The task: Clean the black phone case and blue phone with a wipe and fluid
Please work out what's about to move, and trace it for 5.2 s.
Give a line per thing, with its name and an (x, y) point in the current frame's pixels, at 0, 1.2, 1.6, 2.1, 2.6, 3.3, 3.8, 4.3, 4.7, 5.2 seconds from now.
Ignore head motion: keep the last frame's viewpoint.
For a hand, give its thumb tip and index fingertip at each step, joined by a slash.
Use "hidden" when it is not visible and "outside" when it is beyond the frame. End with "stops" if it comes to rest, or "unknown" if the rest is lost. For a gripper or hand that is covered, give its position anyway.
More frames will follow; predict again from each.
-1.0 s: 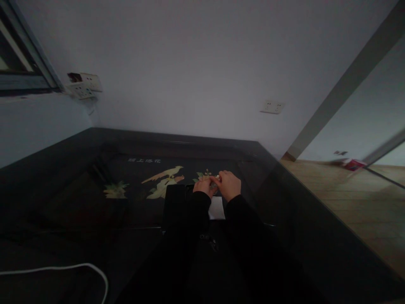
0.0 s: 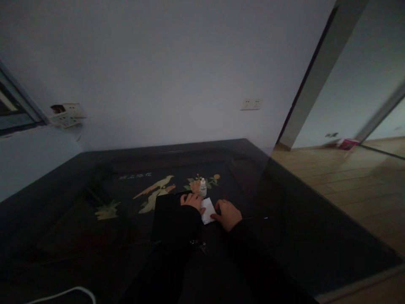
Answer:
white wipe: (208, 211) (216, 197) (218, 198) (192, 227) (196, 232) (190, 247) (186, 217) (177, 226) (178, 240) (178, 250)
black phone case: (179, 205) (179, 205) (179, 205) (179, 205) (179, 205) (184, 231) (185, 234) (176, 244) (179, 236) (178, 234)
left hand: (204, 209)/(204, 201) (213, 196)/(208, 196) (214, 197)/(214, 199) (172, 217)/(178, 216) (165, 215)/(166, 207) (173, 216)/(188, 214) (173, 218)/(189, 217) (168, 222)/(181, 219) (166, 220)/(186, 218) (163, 220)/(184, 214)
right hand: (214, 216)/(216, 211) (218, 199)/(216, 192) (219, 197)/(218, 194) (191, 227)/(190, 224) (192, 231)/(191, 232) (188, 240)/(185, 247) (181, 215)/(182, 214) (168, 224)/(169, 222) (168, 238)/(169, 235) (170, 247)/(168, 247)

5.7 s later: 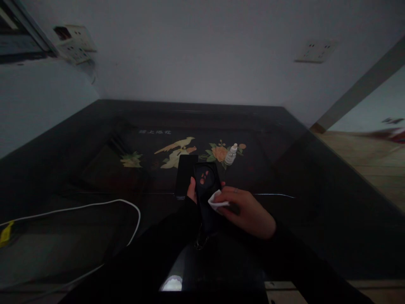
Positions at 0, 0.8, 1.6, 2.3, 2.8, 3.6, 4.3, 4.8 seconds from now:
white wipe: (217, 201) (214, 224) (228, 195) (230, 182) (224, 192) (237, 177) (231, 184) (234, 182)
black phone case: (209, 197) (222, 180) (215, 181) (226, 189) (209, 183) (231, 197) (231, 206) (233, 203)
left hand: (193, 177)/(213, 174) (204, 176)/(221, 178) (201, 179)/(208, 176) (221, 199)/(223, 184) (198, 182)/(196, 172) (214, 192)/(234, 197) (214, 193)/(237, 205) (214, 191)/(238, 200)
right hand: (220, 212)/(210, 208) (220, 223)/(214, 227) (227, 197)/(221, 195) (228, 183)/(224, 180) (227, 199)/(218, 194) (239, 184)/(231, 180) stops

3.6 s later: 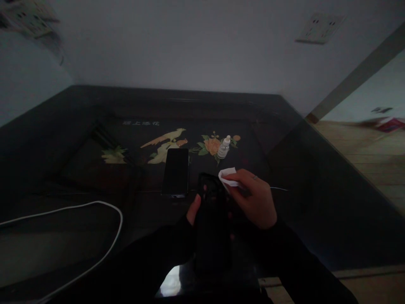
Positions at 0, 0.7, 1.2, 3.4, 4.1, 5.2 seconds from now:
white wipe: (228, 177) (221, 184) (224, 182) (196, 262) (201, 233) (194, 259)
black phone case: (212, 222) (211, 230) (212, 228) (208, 213) hidden (203, 213)
left hand: (200, 195)/(224, 200) (202, 195)/(228, 208) (201, 194)/(229, 203) (201, 192)/(211, 205) unknown
right hand: (230, 185)/(221, 180) (231, 186)/(218, 183) (232, 185)/(220, 182) (194, 265)/(188, 263) (201, 238)/(193, 235) (198, 255)/(188, 255)

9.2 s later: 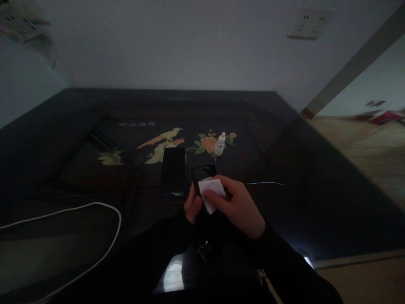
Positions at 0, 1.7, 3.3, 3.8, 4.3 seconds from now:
white wipe: (211, 193) (209, 194) (219, 183) (212, 192) (223, 178)
left hand: (198, 195)/(204, 178) (195, 179)/(212, 183) unknown
right hand: (205, 193)/(204, 192) (207, 201)/(201, 197) (220, 187)/(214, 183) (217, 200)/(205, 195) (226, 184)/(217, 177)

